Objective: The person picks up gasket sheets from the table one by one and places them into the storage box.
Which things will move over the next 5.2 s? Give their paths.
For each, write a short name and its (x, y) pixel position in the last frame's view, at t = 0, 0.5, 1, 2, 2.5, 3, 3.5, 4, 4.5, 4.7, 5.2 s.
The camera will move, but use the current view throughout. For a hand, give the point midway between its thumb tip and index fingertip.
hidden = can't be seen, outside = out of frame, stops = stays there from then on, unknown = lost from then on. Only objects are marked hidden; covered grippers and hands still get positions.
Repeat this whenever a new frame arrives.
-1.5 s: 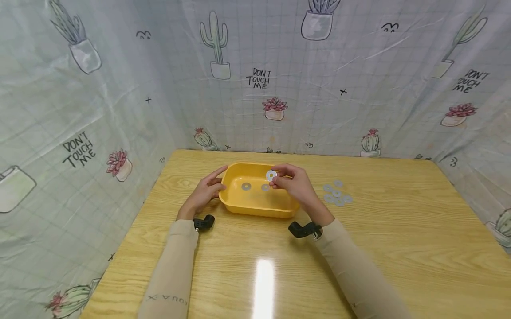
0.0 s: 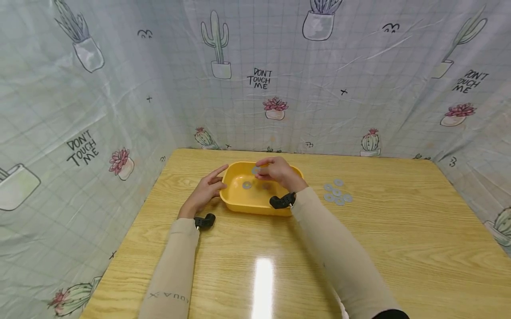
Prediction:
silver metal washer gasket: (256, 171) (255, 177) (256, 183) (255, 188) stops
right hand: (255, 169) (253, 175) (254, 181) (274, 164) (329, 166) (349, 170) (341, 180) (338, 182) stops

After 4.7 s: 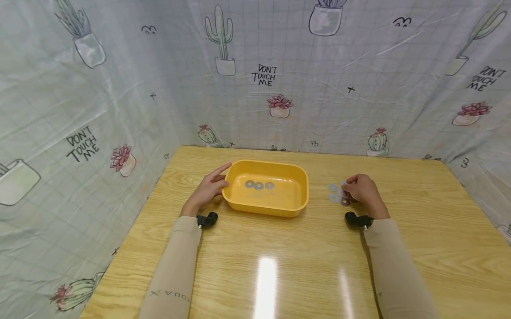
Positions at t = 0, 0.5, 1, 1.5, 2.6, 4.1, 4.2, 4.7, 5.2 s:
silver metal washer gasket: (344, 183) (345, 183) (346, 184) (347, 182) (342, 175) (294, 178) (293, 178) (291, 178) (286, 176)
right hand: (345, 185) (346, 185) (344, 184) (346, 181) (344, 172) (294, 177) (293, 177) (290, 176) (285, 173)

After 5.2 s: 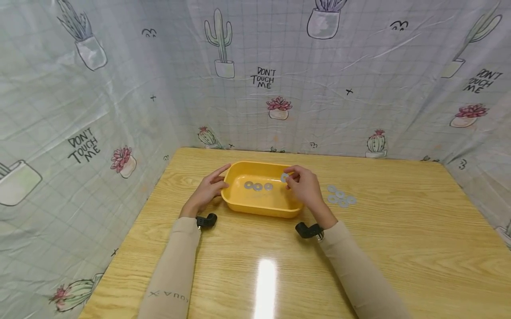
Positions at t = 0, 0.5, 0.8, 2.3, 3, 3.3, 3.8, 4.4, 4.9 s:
right hand: (284, 175) (279, 180) (278, 181) (280, 173) (316, 165) (342, 170) (351, 184) (350, 199) (349, 202)

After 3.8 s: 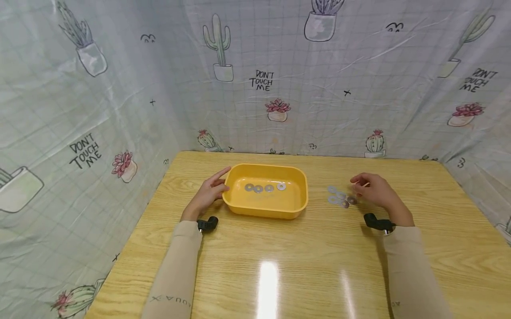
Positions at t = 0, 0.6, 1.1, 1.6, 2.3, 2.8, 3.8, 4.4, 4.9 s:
silver metal washer gasket: (351, 200) (350, 201) (350, 201) (349, 201) (349, 200) (349, 200) (347, 193) (338, 189) (328, 185)
right hand: (351, 185) (350, 199) (349, 202) (349, 201) (347, 201) (346, 201) (345, 193) (339, 188) (328, 185)

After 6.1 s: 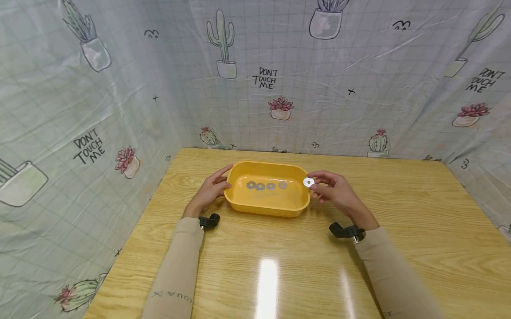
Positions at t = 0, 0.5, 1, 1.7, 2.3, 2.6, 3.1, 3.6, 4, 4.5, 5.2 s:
silver metal washer gasket: (308, 183) (300, 180) (285, 175) (267, 180) (264, 188) (265, 192) (266, 197) stops
right hand: (308, 182) (300, 180) (285, 175) (267, 179) (266, 187) (266, 191) (269, 195) (273, 190) (275, 172) (324, 165) (342, 189)

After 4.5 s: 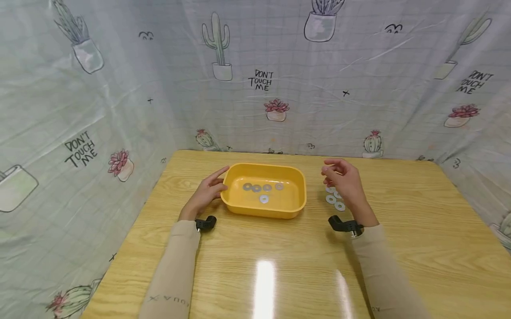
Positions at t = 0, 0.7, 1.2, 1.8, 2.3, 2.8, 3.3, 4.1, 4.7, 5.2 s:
right hand: (320, 166) (338, 189) (337, 195) (337, 197) (336, 195) (337, 196) (336, 195) (337, 196) (337, 194) (332, 188)

